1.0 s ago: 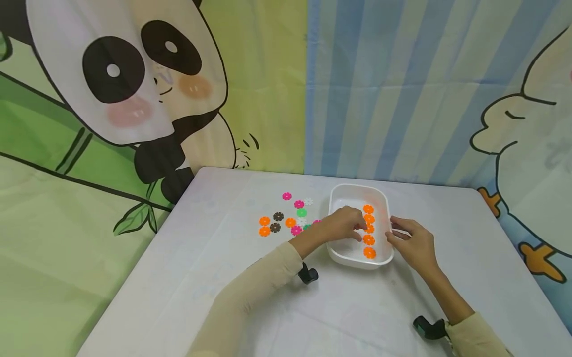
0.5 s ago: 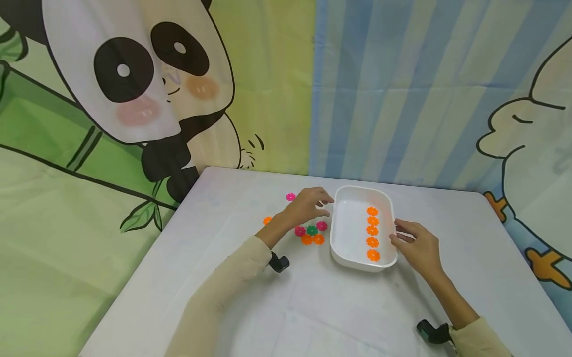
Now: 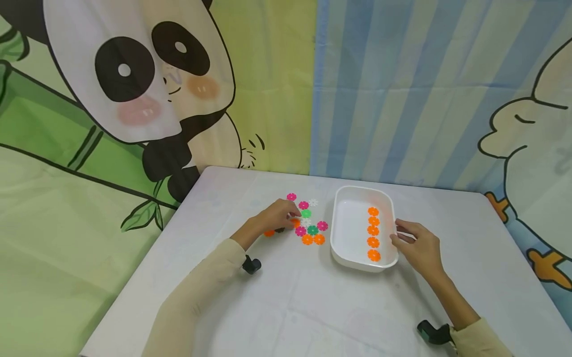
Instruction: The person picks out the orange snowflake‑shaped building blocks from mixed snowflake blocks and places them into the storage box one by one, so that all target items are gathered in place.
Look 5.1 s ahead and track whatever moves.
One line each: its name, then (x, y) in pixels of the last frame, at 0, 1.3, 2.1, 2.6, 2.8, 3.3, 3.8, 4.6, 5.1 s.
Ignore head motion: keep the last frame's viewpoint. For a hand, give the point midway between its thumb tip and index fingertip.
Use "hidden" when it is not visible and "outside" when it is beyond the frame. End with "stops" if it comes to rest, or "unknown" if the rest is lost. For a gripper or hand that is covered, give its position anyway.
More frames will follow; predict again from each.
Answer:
orange snowflake block: (296, 223) (311, 205) (349, 190) (365, 186) (369, 187) (364, 199) (362, 205) stops
left hand: (297, 223) (310, 207) (349, 190) (366, 187) (369, 188) (365, 199) (362, 206) (365, 209) (363, 202)

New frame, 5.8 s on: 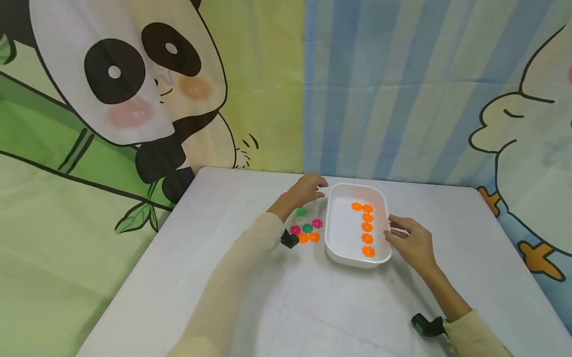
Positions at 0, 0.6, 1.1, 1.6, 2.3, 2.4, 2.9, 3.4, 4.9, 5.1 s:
orange snowflake block: (303, 238) (303, 238) (303, 238) (303, 239) (304, 238) (304, 238) (304, 238) (303, 232) (350, 208) (355, 210)
left hand: (325, 192) (310, 214) (305, 236) (304, 239) (305, 240) (305, 240) (304, 239) (306, 235) (350, 210) (355, 212)

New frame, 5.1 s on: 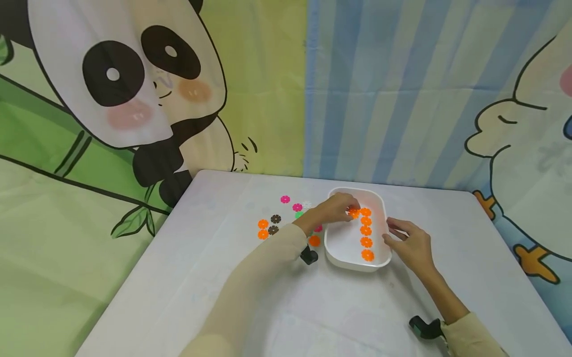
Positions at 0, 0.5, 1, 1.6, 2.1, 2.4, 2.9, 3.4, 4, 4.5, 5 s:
orange snowflake block: (315, 241) (315, 241) (315, 241) (315, 241) (315, 241) (314, 241) (314, 242) (312, 242) (309, 238) (318, 216) (342, 216)
left hand: (354, 215) (358, 216) (356, 220) (337, 206) (318, 238) (317, 243) (315, 242) (312, 244) (310, 241) (318, 219) (342, 218)

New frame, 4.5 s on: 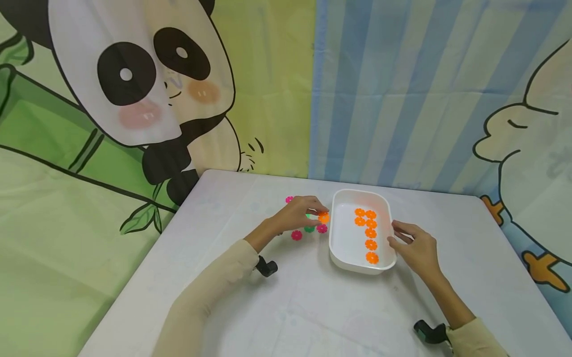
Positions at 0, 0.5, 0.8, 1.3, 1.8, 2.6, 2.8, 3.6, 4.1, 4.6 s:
orange snowflake block: (324, 217) (347, 218) (358, 222) (359, 229) stops
left hand: (323, 220) (347, 220) (358, 224) (358, 230) (357, 232) (348, 211) (321, 207) (269, 225) (267, 224) (268, 218)

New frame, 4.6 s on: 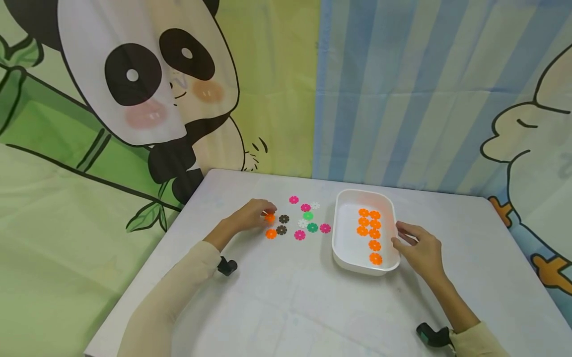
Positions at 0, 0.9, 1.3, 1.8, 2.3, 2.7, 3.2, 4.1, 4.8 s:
orange snowflake block: (269, 218) (320, 214) (344, 222) (361, 235) (362, 241) stops
left hand: (271, 218) (320, 216) (344, 224) (362, 238) (365, 242) (367, 243) (367, 235) (279, 230) (273, 234)

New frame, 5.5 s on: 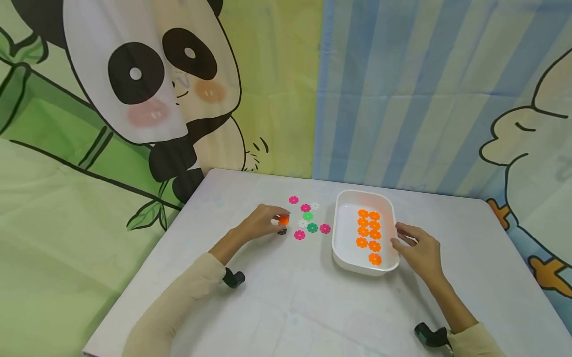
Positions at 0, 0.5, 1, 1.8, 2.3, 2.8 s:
orange snowflake block: (283, 220) (314, 219) (343, 227) (361, 247) (364, 253) (364, 254)
left hand: (285, 222) (316, 222) (345, 231) (366, 252) (367, 259) (369, 259)

